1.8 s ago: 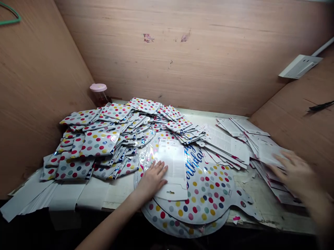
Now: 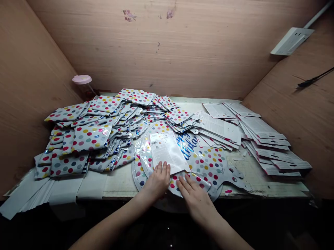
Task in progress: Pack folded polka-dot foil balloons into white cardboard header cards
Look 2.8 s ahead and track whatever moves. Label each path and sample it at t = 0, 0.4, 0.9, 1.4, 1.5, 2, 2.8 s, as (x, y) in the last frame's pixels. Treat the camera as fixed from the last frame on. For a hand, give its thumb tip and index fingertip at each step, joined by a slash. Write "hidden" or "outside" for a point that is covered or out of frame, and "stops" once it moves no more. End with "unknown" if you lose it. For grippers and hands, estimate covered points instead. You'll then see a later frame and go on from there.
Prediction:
white cardboard header card: (168, 153) (167, 152) (165, 157) (163, 150) (162, 151) (163, 153) (168, 165)
folded polka-dot foil balloon: (189, 182) (189, 180) (184, 176) (170, 167) (169, 168) hidden hidden
left hand: (164, 175)/(169, 166) (165, 175)/(170, 166) (166, 150)/(163, 139) (171, 152)/(168, 142) (171, 152)/(168, 141) (170, 145)/(165, 135) (176, 206)/(173, 164)
right hand: (189, 195)/(176, 183) (183, 186)/(178, 173) (174, 185)/(169, 170) (159, 173)/(159, 162) (162, 175)/(161, 164) (154, 166)/(151, 161) (180, 173)/(178, 176)

